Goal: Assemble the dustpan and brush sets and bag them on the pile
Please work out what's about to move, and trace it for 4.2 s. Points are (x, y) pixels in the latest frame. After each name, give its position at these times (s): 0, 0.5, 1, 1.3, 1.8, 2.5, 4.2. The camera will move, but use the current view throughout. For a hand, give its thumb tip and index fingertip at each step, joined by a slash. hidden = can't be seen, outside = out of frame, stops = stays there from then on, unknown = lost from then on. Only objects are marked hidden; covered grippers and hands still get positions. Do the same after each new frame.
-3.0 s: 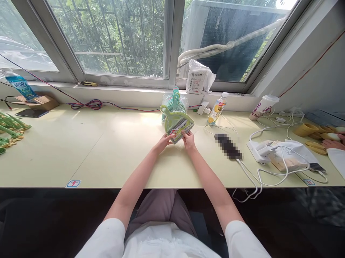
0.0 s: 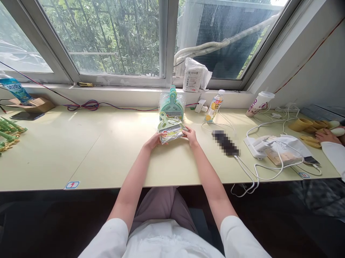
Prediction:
bagged green dustpan and brush set: (170, 129) (176, 126) (173, 122) (172, 123) (171, 125) (171, 125) (141, 124)
left hand: (166, 134)/(167, 129) (172, 140)/(172, 131) (166, 131)/(165, 127) (165, 131)/(160, 124) (164, 130)/(162, 127) (167, 133)/(163, 128) (144, 129)/(133, 128)
right hand: (183, 131)/(183, 125) (189, 130)/(191, 126) (185, 129)/(188, 126) (185, 129)/(186, 126) (178, 132)/(183, 124) stops

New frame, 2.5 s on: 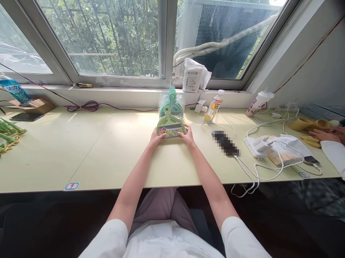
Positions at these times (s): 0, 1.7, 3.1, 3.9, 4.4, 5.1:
bagged green dustpan and brush set: (170, 125) (141, 124) (135, 119) stops
teal dustpan: (172, 108) (172, 108) (168, 111) (168, 124) (174, 125) (175, 132)
teal hand brush: hidden (172, 109) (169, 111) (168, 124) (175, 126) (175, 132)
colorful label card: hidden (172, 117) (168, 121) (171, 132) (179, 132) (180, 135)
clear plastic bag: hidden (172, 108) (169, 110) (168, 126) (175, 127) (175, 133)
left hand: (167, 134)/(162, 128) (144, 129)/(133, 128) (153, 129)/(151, 125) (161, 128)/(159, 131) (172, 136)/(171, 129) (164, 133)/(163, 131)
right hand: (178, 132)/(183, 125) (181, 130)/(182, 127) (178, 122)/(178, 121) (173, 139)/(173, 141) (183, 131)/(186, 131) (183, 132)/(186, 128)

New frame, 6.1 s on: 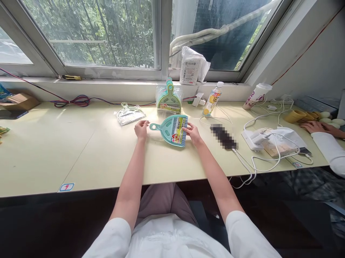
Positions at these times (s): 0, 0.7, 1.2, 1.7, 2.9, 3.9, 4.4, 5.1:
teal dustpan: (173, 130) (182, 122) (170, 127) (166, 127) (168, 128) (164, 134) (168, 137) (183, 140)
teal hand brush: (172, 130) (181, 122) (170, 126) (166, 127) (195, 129) (185, 138) (185, 139) (182, 140)
colorful label card: (179, 130) (185, 125) (176, 129) (202, 125) (202, 128) stops
clear plastic bag: (155, 128) (114, 128) stops
left hand: (146, 122)/(147, 122) (131, 128)/(111, 123) (163, 125)/(163, 125) (156, 123)/(158, 123) (157, 122)/(160, 125) (154, 127)/(155, 128) (159, 129)/(157, 133) (168, 136)/(173, 132)
right hand: (182, 128)/(183, 123) (190, 125)/(192, 123) (180, 129)/(179, 130) (201, 122)/(194, 126) (198, 121)/(194, 129) (184, 133)/(187, 133) (182, 132)/(185, 132) (176, 136)/(177, 136)

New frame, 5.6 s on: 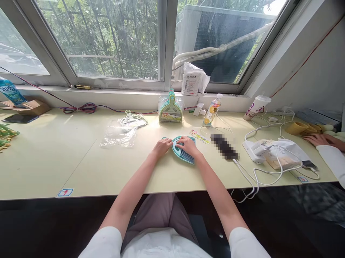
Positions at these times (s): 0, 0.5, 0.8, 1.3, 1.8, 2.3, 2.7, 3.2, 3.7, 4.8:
teal dustpan: (183, 149) (185, 141) (171, 134) (165, 132) (166, 132) (172, 134) (171, 135) (172, 134) (172, 135) (173, 132)
teal hand brush: (182, 149) (183, 141) (171, 134) (165, 132) (166, 132) (172, 133) (170, 133) (170, 133) (171, 133) (172, 131)
colorful label card: (200, 137) (200, 137) (200, 135) (187, 139) (186, 135) (173, 140) (174, 140) (173, 141) (174, 143) (175, 137)
left hand: (170, 144)/(171, 146) (179, 142)/(179, 138) (166, 136)/(165, 133) (160, 133)/(160, 131) (163, 133)/(161, 131) (169, 136)/(169, 133) (169, 137)/(168, 134) (169, 141)/(168, 134) (169, 142)/(169, 134) (171, 139)/(171, 132)
right hand: (176, 145)/(176, 145) (184, 134)/(184, 135) (193, 135)/(195, 131) (186, 140)/(186, 136) (188, 135)/(188, 130) (170, 144)/(170, 133) (173, 143)/(175, 133) (172, 147)/(172, 135) (174, 144)/(174, 139) (179, 138)/(180, 135)

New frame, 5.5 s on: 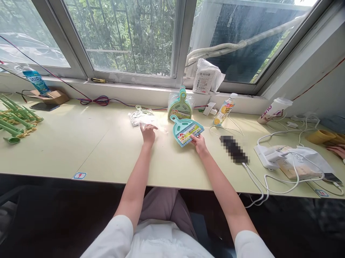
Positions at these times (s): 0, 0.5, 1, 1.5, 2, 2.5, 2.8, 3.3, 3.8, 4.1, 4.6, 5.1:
teal dustpan: (186, 131) (184, 133) (181, 134) (182, 131) (182, 130) (183, 129) (185, 128) (186, 127) (186, 127) (179, 126) (183, 136) (179, 132)
teal hand brush: (185, 130) (183, 131) (180, 133) (182, 130) (182, 128) (183, 127) (185, 126) (185, 126) (186, 126) (178, 125) (183, 135) (179, 130)
colorful label card: (189, 134) (187, 135) (185, 137) (187, 134) (186, 134) (187, 132) (189, 132) (190, 131) (190, 131) (182, 130) (184, 140) (180, 136)
clear plastic bag: (149, 125) (155, 127) (158, 128) (168, 124) (173, 121) (179, 122) (183, 123) (184, 125) (186, 127) (180, 130) (184, 138) (179, 132)
left hand: (151, 131)/(158, 129) (159, 132)/(161, 128) (157, 129)/(161, 126) (168, 127)/(163, 119) (167, 126)/(165, 122) (178, 131)/(180, 130) (183, 136)/(185, 133) (188, 141)/(191, 137) (183, 136)/(183, 131) (174, 132)/(176, 130) (176, 139)/(179, 136) (174, 136)/(177, 134)
right hand: (191, 135)/(193, 133) (189, 136)/(191, 134) (187, 137)/(188, 134) (188, 135)/(189, 133) (188, 135)/(188, 133) (189, 134)/(190, 132) (191, 133)/(192, 131) (192, 133)/(193, 130) (191, 133)/(192, 130) (200, 130)/(197, 128) (198, 131)/(197, 132) (193, 136)/(191, 132)

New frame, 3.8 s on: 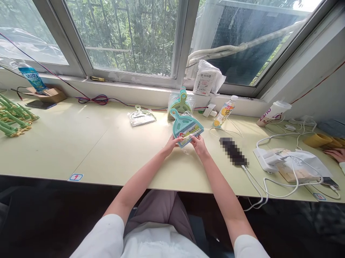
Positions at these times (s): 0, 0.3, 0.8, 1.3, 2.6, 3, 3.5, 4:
teal dustpan: (186, 128) (179, 127) (183, 138) (179, 133) (189, 129) (186, 128) (157, 118) (146, 117)
teal hand brush: (185, 127) (178, 127) (182, 136) (178, 131) (189, 128) (186, 126) (157, 117) (146, 116)
colorful label card: (190, 133) (182, 132) (184, 141) (180, 137) (189, 135) (186, 134) (158, 125) (148, 121)
clear plastic bag: (186, 129) (180, 131) (183, 139) (179, 134) (189, 130) (186, 128) (157, 119) (145, 117)
left hand: (183, 138)/(183, 133) (173, 133)/(176, 131) (176, 140)/(179, 137) (173, 137)/(176, 135) (184, 147)/(176, 126) (175, 134)/(175, 129) (148, 127)/(146, 124) (139, 125)/(133, 122)
right hand: (191, 135)/(192, 132) (200, 131)/(197, 130) (198, 133)/(197, 133) (193, 137)/(191, 134) (201, 135)/(203, 133) (198, 135)/(200, 133) (191, 135)/(191, 132) (195, 136)/(193, 132)

